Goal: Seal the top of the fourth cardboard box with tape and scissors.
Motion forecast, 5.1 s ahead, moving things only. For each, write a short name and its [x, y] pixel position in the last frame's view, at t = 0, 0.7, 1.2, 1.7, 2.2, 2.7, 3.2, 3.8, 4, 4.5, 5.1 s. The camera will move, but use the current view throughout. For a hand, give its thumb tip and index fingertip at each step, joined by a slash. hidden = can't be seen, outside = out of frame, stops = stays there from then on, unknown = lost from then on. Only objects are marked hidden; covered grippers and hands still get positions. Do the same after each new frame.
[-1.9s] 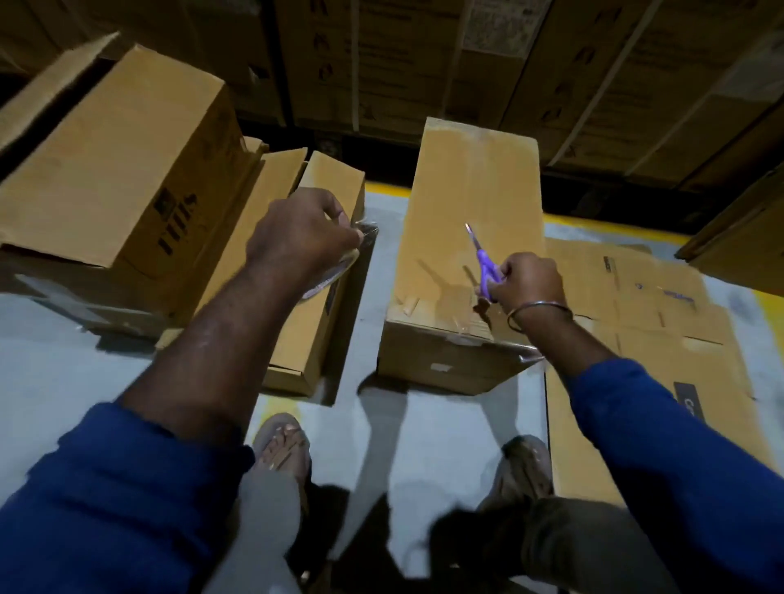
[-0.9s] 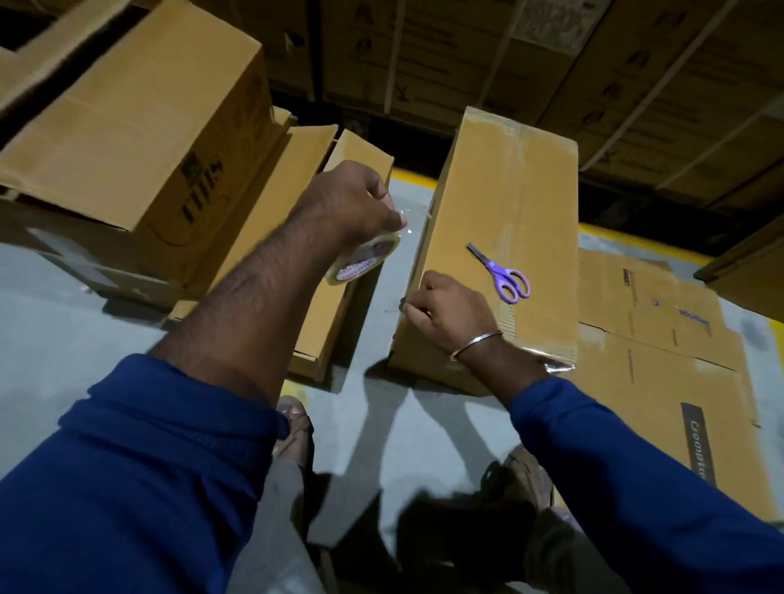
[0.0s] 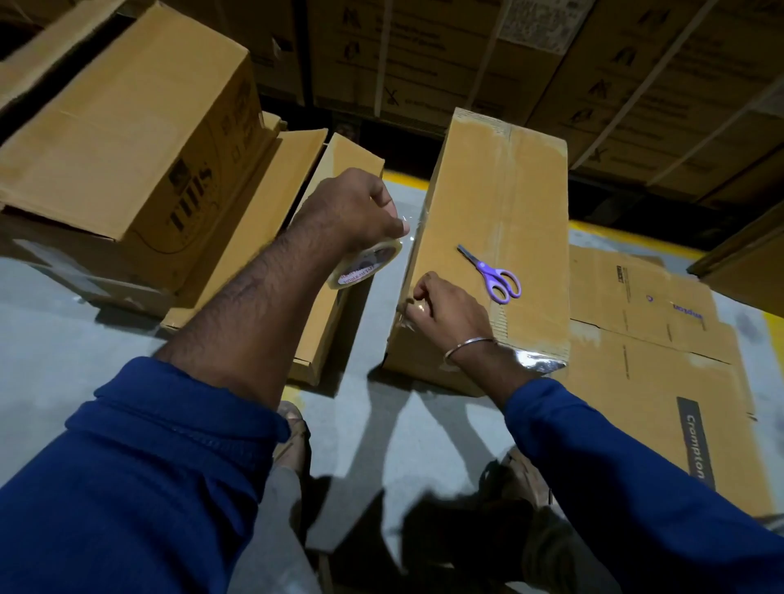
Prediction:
clear tape roll: [365, 262] [363, 265] [364, 267] [371, 274] [374, 281] stops
left hand: [410, 217]/[393, 213] [411, 224]/[393, 218] [413, 227]/[395, 221] [421, 239]/[403, 233] [424, 251]/[409, 244] [428, 258]/[413, 249] stops
right hand: [407, 303]/[419, 297] [411, 337]/[422, 318] [430, 333]/[439, 328] [497, 350]/[515, 346] [468, 345]/[492, 341] [547, 373]/[569, 367] [547, 383]/[532, 367] [557, 392]/[563, 375] [535, 394]/[533, 370] [542, 391]/[538, 392] [543, 394]/[524, 383]

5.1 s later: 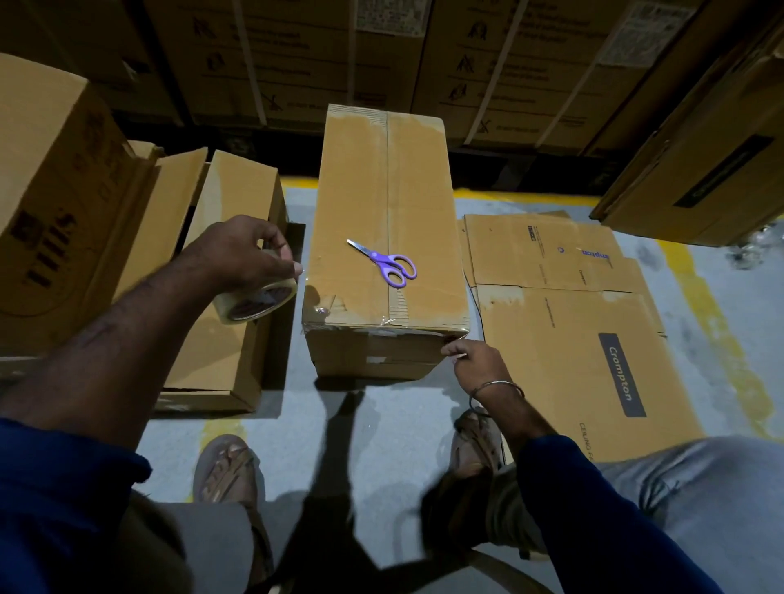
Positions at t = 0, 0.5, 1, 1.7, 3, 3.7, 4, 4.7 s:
purple scissors: [386, 262] [386, 262] [386, 262] [383, 265] hidden outside stops
clear tape roll: [256, 299] [258, 303] [278, 306] [304, 306] hidden hidden hidden hidden
left hand: [303, 265]/[289, 258] [307, 270]/[291, 264] [318, 273]/[310, 272] [334, 275]/[335, 277] unknown
right hand: [462, 364]/[444, 357] [461, 369]/[440, 355] [443, 287]/[435, 287] [400, 271]/[416, 270] unknown

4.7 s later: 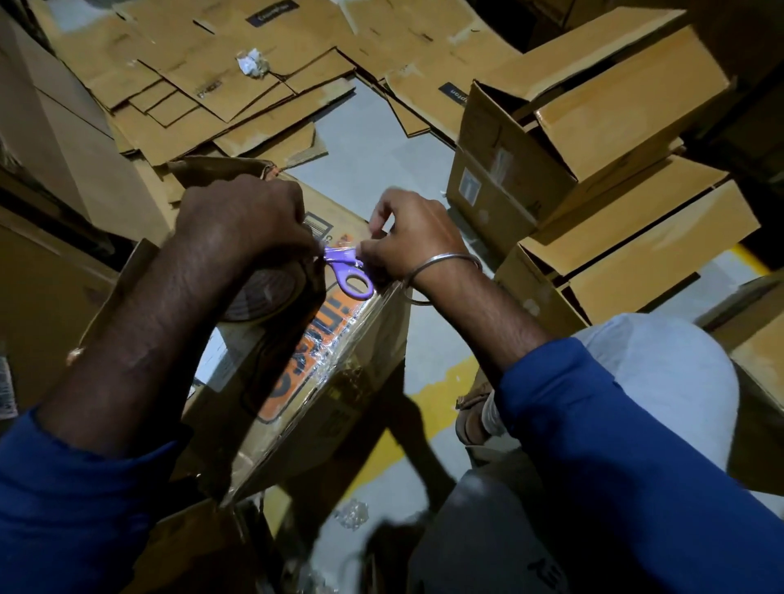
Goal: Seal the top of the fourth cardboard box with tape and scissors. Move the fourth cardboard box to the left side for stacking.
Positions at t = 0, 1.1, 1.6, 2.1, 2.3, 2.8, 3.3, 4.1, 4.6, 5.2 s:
taped Crompton cardboard box: [753, 355] [753, 355] [753, 355] [770, 355] [761, 349] outside [776, 411] outside outside [723, 399]
left hand: [330, 244]/[294, 213] [487, 263]/[474, 222] outside outside/[725, 345] outside/[722, 343] [780, 459]/[776, 446] [685, 456]/[692, 452] [698, 377]/[692, 364] outside [767, 393]/[717, 373]
right hand: [365, 246]/[379, 228] [555, 246]/[546, 248] outside outside outside outside outside outside outside [696, 459]/[715, 447]

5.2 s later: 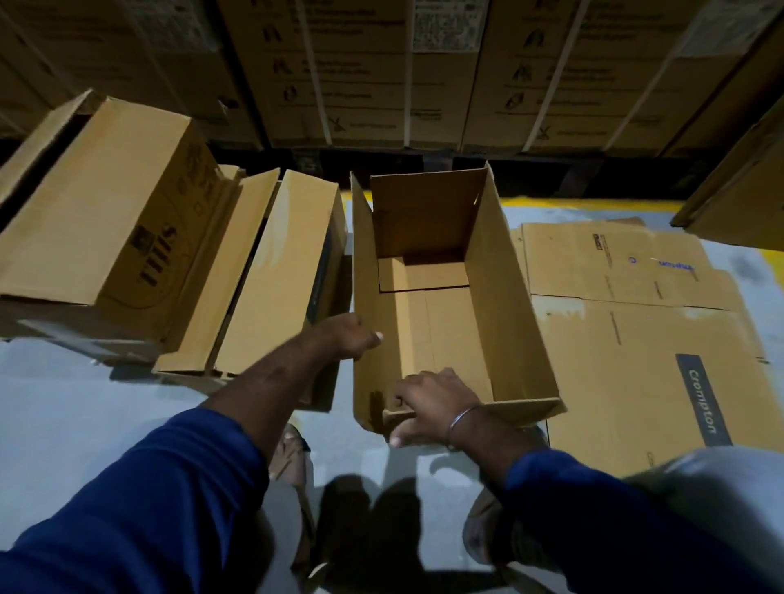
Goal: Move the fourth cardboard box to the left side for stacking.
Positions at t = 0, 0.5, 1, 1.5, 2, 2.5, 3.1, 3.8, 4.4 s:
taped Crompton cardboard box: [441, 306] [424, 310] [418, 299] [419, 299] [417, 304] [436, 304] [430, 315] [419, 212] [203, 227]
left hand: [385, 332]/[362, 339] [354, 341]/[330, 337] [361, 339]/[336, 346] [361, 342]/[331, 340] [378, 337]/[354, 331] [422, 365]/[415, 318] [405, 401]/[348, 379] [375, 262]/[330, 248] [147, 286]/[91, 278]
right hand: [391, 436]/[403, 402] [448, 388]/[455, 348] [429, 348]/[433, 323] [441, 211]/[446, 161] [441, 276]/[437, 254] [516, 238]/[506, 229] [455, 382]/[495, 386] [457, 284]/[485, 281] [247, 305]/[293, 278]

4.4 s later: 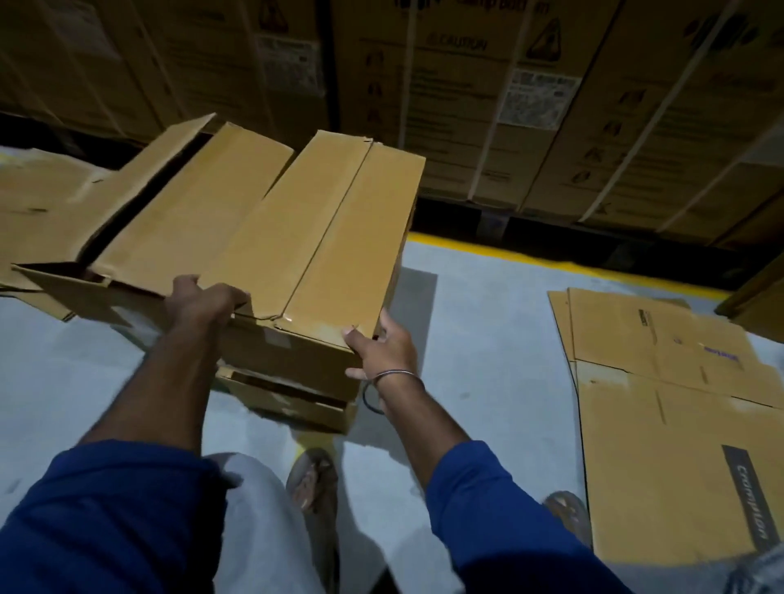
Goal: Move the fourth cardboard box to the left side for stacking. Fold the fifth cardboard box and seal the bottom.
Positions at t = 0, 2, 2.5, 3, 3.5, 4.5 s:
taped Crompton cardboard box: [321, 251] hidden hidden hidden [376, 249] [376, 249]
untaped Crompton cardboard box: [680, 472] [680, 472] [769, 517] [780, 516] outside [756, 384]
left hand: [253, 295]/[199, 279] [633, 481]/[643, 487] [629, 490]/[637, 496] [634, 482]/[629, 482] [616, 446]/[610, 438] [560, 286]/[530, 305]

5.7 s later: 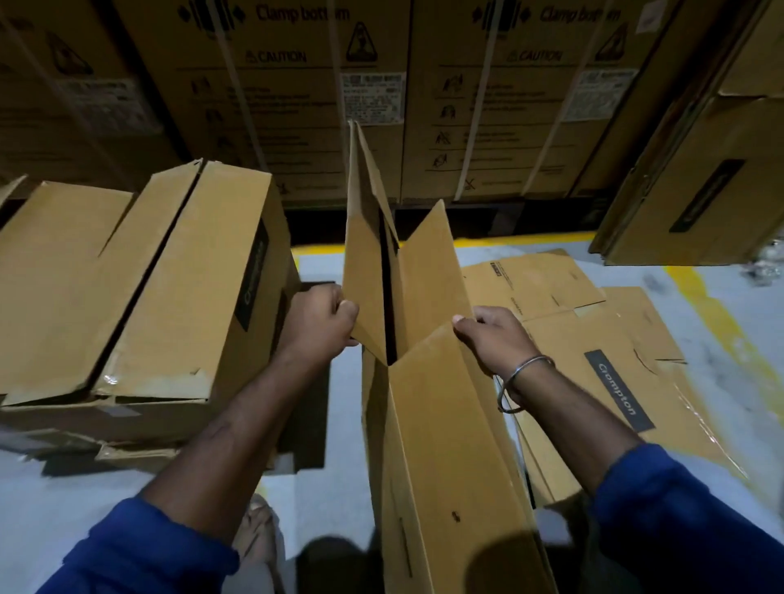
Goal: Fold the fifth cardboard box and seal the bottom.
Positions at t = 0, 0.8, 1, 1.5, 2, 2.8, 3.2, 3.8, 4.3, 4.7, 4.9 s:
untaped Crompton cardboard box: [423, 380] [422, 354] [409, 350] [417, 333] [404, 327] [388, 330] [378, 334] [375, 332] [386, 317] [366, 316] [389, 329]
left hand: [347, 301]/[346, 315] [283, 356]/[273, 337] [294, 319]/[268, 314] [281, 313]/[271, 315] [274, 313]/[256, 316] [277, 321]/[252, 271] [284, 328]/[255, 244] [291, 328]/[262, 242] [356, 337]/[323, 262] [372, 394]/[368, 353] [373, 401]/[369, 359]
right hand: [450, 313]/[477, 339] [541, 265]/[555, 288] [515, 272]/[517, 276] [525, 297]/[534, 296] [530, 300]/[529, 287] [411, 372]/[400, 324] [395, 416]/[396, 370] [368, 272]/[376, 222] [373, 274]/[375, 250] [442, 264]/[432, 247] [519, 282]/[529, 252]

